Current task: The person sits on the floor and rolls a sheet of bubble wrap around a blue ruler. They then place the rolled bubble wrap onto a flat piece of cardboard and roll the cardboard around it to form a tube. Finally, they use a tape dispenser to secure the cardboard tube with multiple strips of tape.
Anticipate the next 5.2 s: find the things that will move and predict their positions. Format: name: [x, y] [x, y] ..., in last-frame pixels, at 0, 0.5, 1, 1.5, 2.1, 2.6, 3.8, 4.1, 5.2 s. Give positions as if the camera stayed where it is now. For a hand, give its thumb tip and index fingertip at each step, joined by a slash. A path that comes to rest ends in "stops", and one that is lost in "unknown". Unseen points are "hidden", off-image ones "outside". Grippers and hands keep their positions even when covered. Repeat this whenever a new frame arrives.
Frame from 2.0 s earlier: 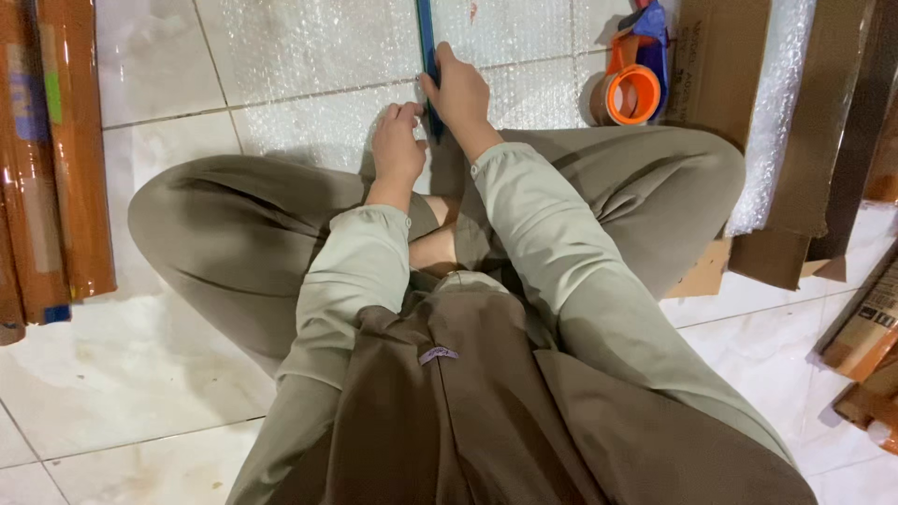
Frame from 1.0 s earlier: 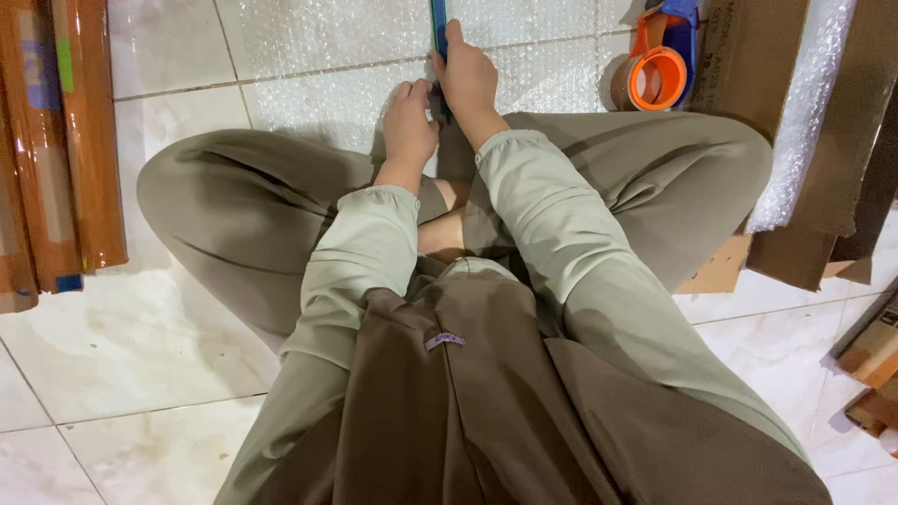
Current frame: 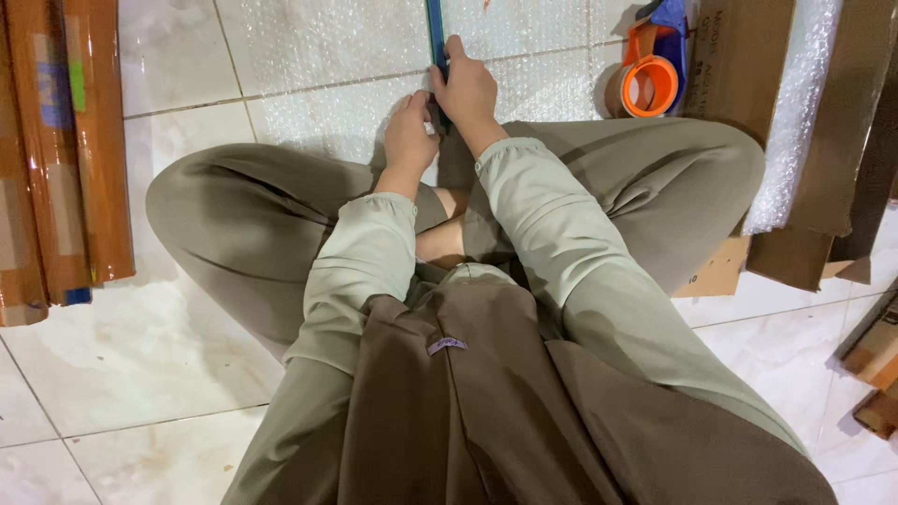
blue ruler: [435, 25] [438, 19] [437, 19] outside outside outside outside outside [403, 31]
clear bubble wrap sheet: [413, 50] [413, 50] [413, 50] [413, 50] [413, 50] [413, 50] [413, 50] [413, 50] [404, 6]
left hand: [427, 137]/[430, 114] [427, 133]/[435, 107] [429, 126]/[435, 107] [442, 98]/[434, 82] outside outside outside outside [369, 132]/[358, 126]
right hand: [435, 68]/[448, 60] [439, 67]/[452, 56] [442, 73]/[452, 56] outside outside outside outside outside [505, 63]/[498, 70]

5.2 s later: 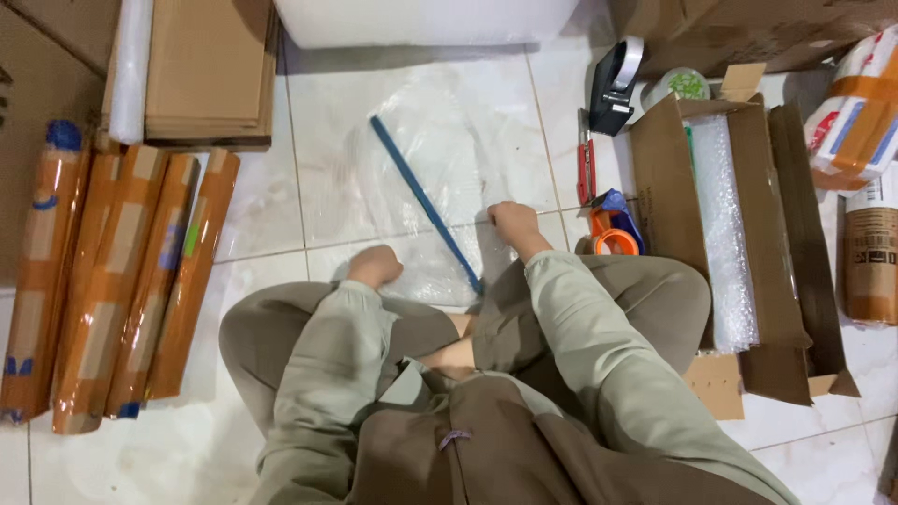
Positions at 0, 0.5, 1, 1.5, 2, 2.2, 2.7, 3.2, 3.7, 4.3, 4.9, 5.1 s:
blue ruler: [427, 205] [436, 157] [442, 154] [447, 132] [453, 225] [450, 249] [454, 253] stops
clear bubble wrap sheet: [428, 189] [416, 159] [430, 166] [433, 163] [443, 196] stops
left hand: [398, 272]/[389, 269] [457, 274]/[453, 255] [446, 271]/[454, 239] [438, 244]/[442, 222] [447, 266]/[448, 259] [448, 272]/[450, 276] [446, 274]/[446, 277] [445, 274]/[446, 280] [440, 271]/[441, 274] [440, 273]/[442, 279] [445, 266]/[446, 270] [445, 267]/[446, 270]
right hand: [500, 222]/[495, 226] [484, 87]/[476, 74] [453, 157]/[444, 146] [459, 130]/[449, 125] [471, 229]/[466, 223] [459, 259]/[454, 238] [468, 251]/[458, 245] stops

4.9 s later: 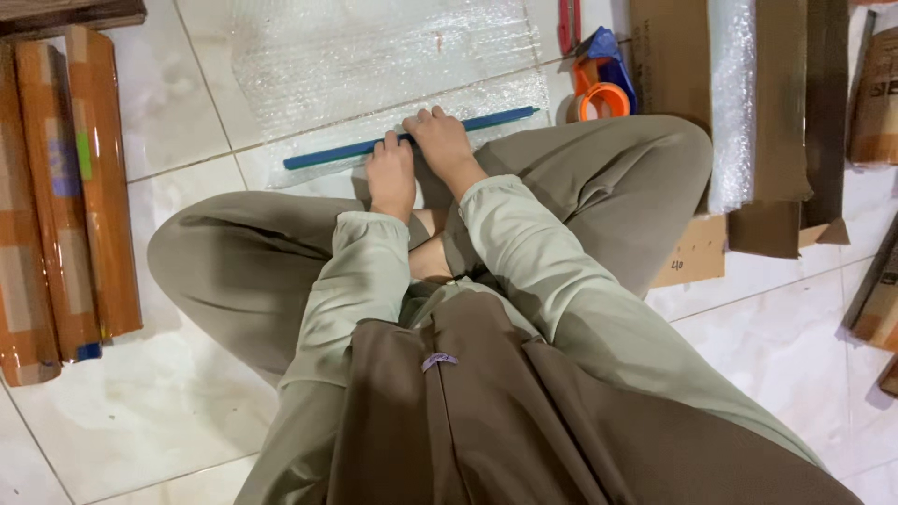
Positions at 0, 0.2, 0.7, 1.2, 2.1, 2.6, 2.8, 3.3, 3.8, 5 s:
clear bubble wrap sheet: [386, 63] [386, 63] [386, 63] [385, 59] [382, 54] [382, 51] [381, 43] [384, 39] [379, 25] [378, 11]
left hand: [401, 151]/[402, 155] [400, 152]/[402, 155] [399, 149]/[401, 154] [399, 142]/[395, 140] [360, 131]/[360, 137] [389, 144]/[392, 143] [385, 144]/[391, 141] [388, 149]/[388, 136] [378, 143]/[384, 130] [368, 142]/[371, 134]
right hand: [420, 130]/[410, 130] [420, 130]/[411, 129] [420, 131]/[409, 130] [440, 128]/[439, 128] [439, 118]/[436, 123] [435, 119]/[436, 118] [441, 117]/[443, 108] [461, 133]/[455, 118] [465, 128]/[448, 113] [468, 127]/[454, 112]

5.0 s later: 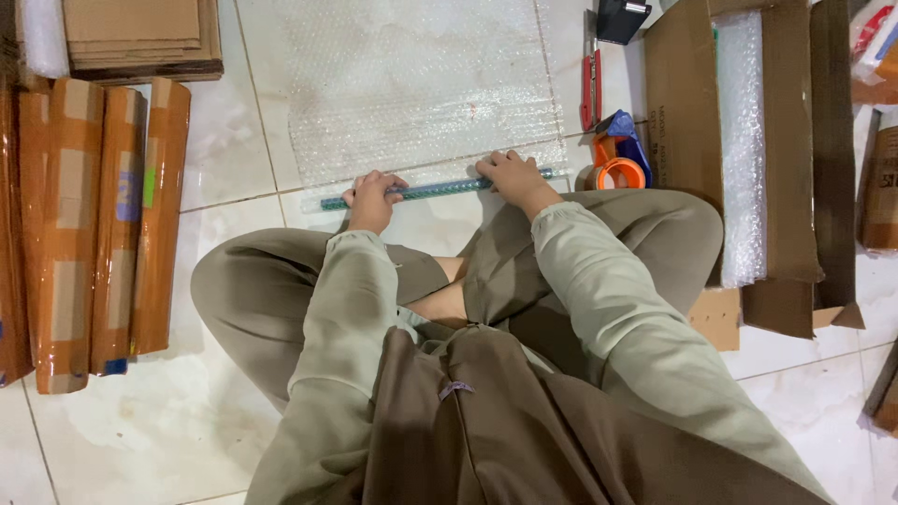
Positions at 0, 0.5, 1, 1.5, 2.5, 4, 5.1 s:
clear bubble wrap sheet: [424, 87] [427, 93] [424, 94] [423, 102] [424, 111] [427, 101] [426, 96]
left hand: [401, 195]/[405, 188] [402, 196]/[403, 189] [399, 196]/[401, 193] [398, 195]/[401, 193] [408, 197]/[401, 191] [436, 175]/[432, 173] [434, 171]/[433, 170]
right hand: [494, 188]/[482, 174] [493, 187]/[489, 177] [493, 186]/[486, 172] [493, 184]/[485, 173] [492, 182]/[492, 174] [466, 168]/[463, 166] [460, 180]/[455, 180]

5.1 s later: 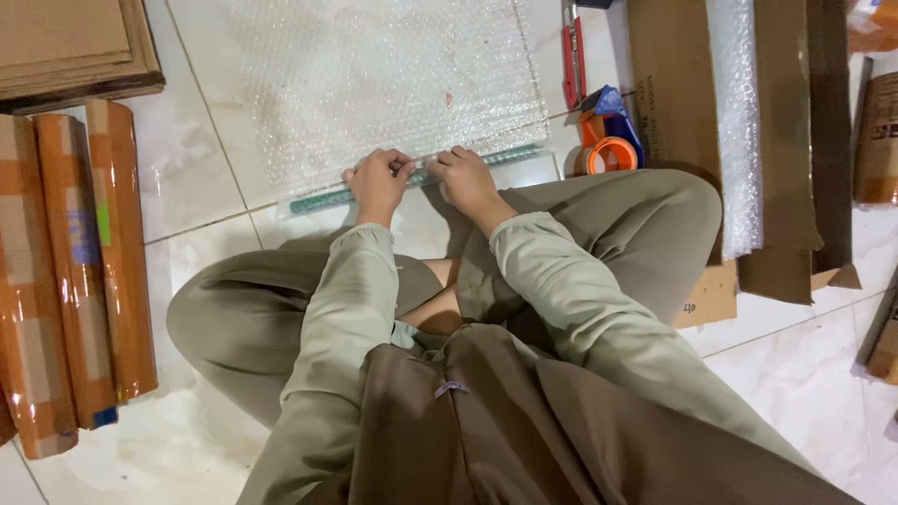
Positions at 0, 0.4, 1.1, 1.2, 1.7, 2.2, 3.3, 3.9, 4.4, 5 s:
blue ruler: [415, 178] [410, 177] [404, 172] [402, 165] [408, 151] [406, 142] [413, 167] [413, 169] [416, 163] [414, 159]
clear bubble wrap sheet: [393, 87] [383, 83] [383, 74] [382, 68] [384, 57] [385, 49] [392, 73] [393, 73] [393, 83] [385, 81]
left hand: [411, 169]/[409, 167] [422, 175]/[420, 166] [416, 155]/[399, 121] [414, 145]/[394, 112] [409, 113]/[384, 83] [416, 96]/[398, 71] [420, 171]/[417, 164] [417, 164]/[414, 164] [411, 154]/[407, 158] [415, 152]/[408, 153]
right hand: [440, 174]/[434, 175] [434, 166]/[431, 169] [494, 78]/[486, 75] [499, 73]/[488, 71] [450, 118]/[447, 108] [425, 144]/[420, 131] [440, 175]/[437, 159] [520, 142]/[530, 125] [433, 163]/[428, 157] [434, 150]/[424, 149]

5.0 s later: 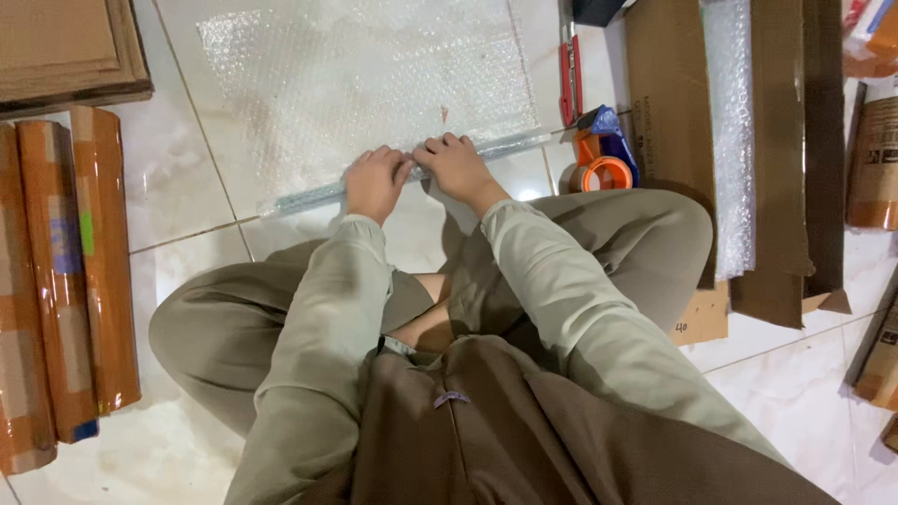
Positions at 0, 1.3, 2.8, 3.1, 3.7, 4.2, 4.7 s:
blue ruler: [410, 171] [400, 160] [396, 181] [394, 172] [395, 167] [393, 160] [402, 210]
clear bubble wrap sheet: [382, 93] [378, 89] [378, 123] [379, 113] [381, 115] [381, 110] [394, 163]
left hand: [411, 165]/[403, 165] [313, 197]/[304, 172] [401, 151]/[381, 114] [393, 134]/[377, 92] [409, 162]/[401, 164] [400, 145]/[394, 141] [410, 200]/[404, 203]
right hand: [430, 162]/[420, 161] [415, 149]/[412, 152] [395, 152]/[383, 118] [387, 137]/[380, 99] [391, 124]/[391, 97] [402, 152]/[411, 140] [411, 197]/[421, 192]

